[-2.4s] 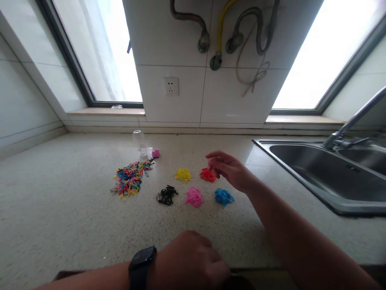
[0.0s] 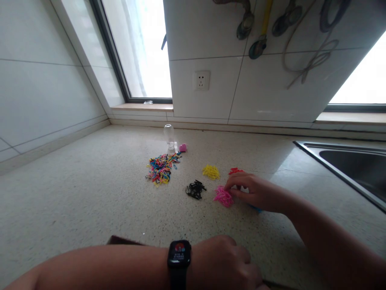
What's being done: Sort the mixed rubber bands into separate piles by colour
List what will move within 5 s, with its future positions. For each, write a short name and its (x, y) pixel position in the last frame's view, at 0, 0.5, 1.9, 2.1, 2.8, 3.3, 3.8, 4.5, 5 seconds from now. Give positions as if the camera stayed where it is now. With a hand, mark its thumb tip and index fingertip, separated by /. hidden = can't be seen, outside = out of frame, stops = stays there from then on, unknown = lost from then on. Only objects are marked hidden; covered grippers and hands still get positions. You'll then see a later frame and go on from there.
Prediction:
yellow rubber band: hidden hidden hidden hidden hidden hidden (174, 152) (210, 145) (215, 149)
left hand: outside outside outside outside (189, 155)/(192, 155) (169, 157)/(168, 154) (173, 150)/(172, 149) (207, 146)/(206, 154) (212, 151)/(212, 154)
right hand: (231, 192)/(226, 195) (239, 176)/(233, 177) (246, 163)/(244, 165) stops

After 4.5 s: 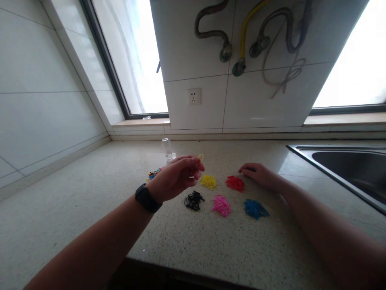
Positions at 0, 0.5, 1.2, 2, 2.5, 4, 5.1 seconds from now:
yellow rubber band: (201, 158) (206, 160) (206, 165) (208, 178) hidden hidden hidden
blue rubber band: hidden hidden hidden hidden hidden (174, 177) (216, 175)
left hand: (198, 159)/(198, 165) (203, 163)/(204, 165) (202, 173)/(208, 165) (201, 183)/(210, 177) outside outside outside
right hand: (242, 171)/(239, 174) (242, 172)/(239, 174) (242, 172)/(238, 174) (242, 172)/(239, 174) (242, 172)/(239, 174) (176, 180)/(179, 177) (220, 178)/(221, 181)

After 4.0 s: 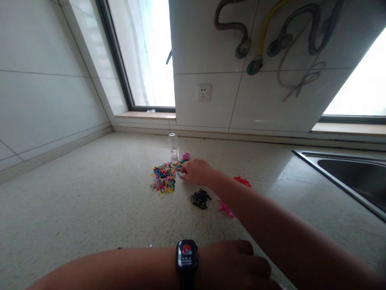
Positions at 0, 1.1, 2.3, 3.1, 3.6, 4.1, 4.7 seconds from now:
blue rubber band: (180, 174) (227, 175) (259, 167) (263, 191) (263, 206) hidden hidden
right hand: (181, 177)/(184, 174) (232, 179)/(231, 181) (265, 167)/(262, 171) (270, 192)/(266, 193) (270, 212)/(266, 211) (261, 208)/(271, 206) (259, 211)/(273, 203)

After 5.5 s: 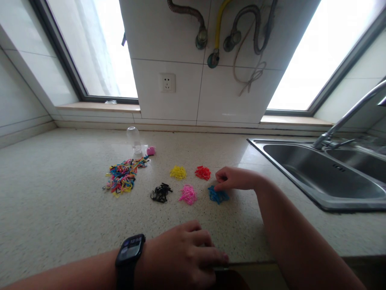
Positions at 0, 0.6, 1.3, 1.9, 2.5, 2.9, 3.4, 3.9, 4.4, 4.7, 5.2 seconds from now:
yellow rubber band: hidden hidden hidden hidden hidden hidden hidden hidden hidden (170, 165) (181, 181)
left hand: (217, 282)/(210, 277) (216, 282)/(210, 277) (217, 282)/(209, 277) (216, 286)/(210, 278) (196, 239)/(205, 235) (140, 150)/(143, 150) (135, 159)/(135, 154) unknown
right hand: (215, 191)/(226, 185) (216, 193)/(226, 186) (217, 195)/(225, 187) (210, 173)/(222, 177) (213, 164)/(221, 170) stops

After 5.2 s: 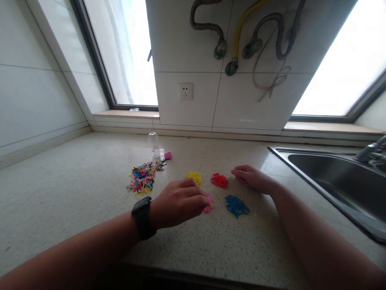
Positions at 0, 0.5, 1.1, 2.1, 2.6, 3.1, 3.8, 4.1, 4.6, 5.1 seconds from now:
yellow rubber band: (198, 188) (217, 216) (213, 189) (208, 196) (208, 200) (189, 172) (190, 177) hidden hidden hidden
left hand: (205, 208)/(210, 208) (203, 219)/(218, 222) (207, 191)/(206, 190) (208, 193)/(204, 189) (210, 205)/(209, 193) (187, 172)/(187, 171) (185, 180)/(191, 179) (186, 182)/(192, 180) (205, 223)/(207, 222) (219, 277)/(211, 273)

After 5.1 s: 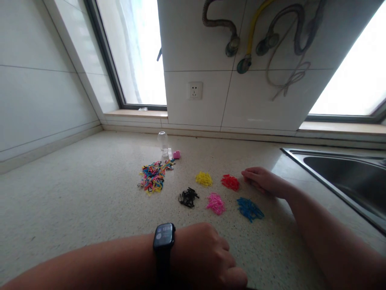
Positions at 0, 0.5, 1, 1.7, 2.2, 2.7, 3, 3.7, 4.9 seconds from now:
red rubber band: hidden hidden hidden hidden hidden (166, 176) (195, 176) (232, 171) (233, 176)
left hand: (233, 283)/(225, 278) outside outside outside outside outside outside outside/(224, 287) outside/(222, 288)
right hand: (240, 173)/(247, 182) (240, 174)/(247, 184) (232, 173)/(236, 180) (168, 173)/(166, 172) (164, 174)/(165, 173) (168, 175)/(168, 176) (195, 174)/(195, 178) (234, 169)/(233, 173) (235, 174)/(235, 176)

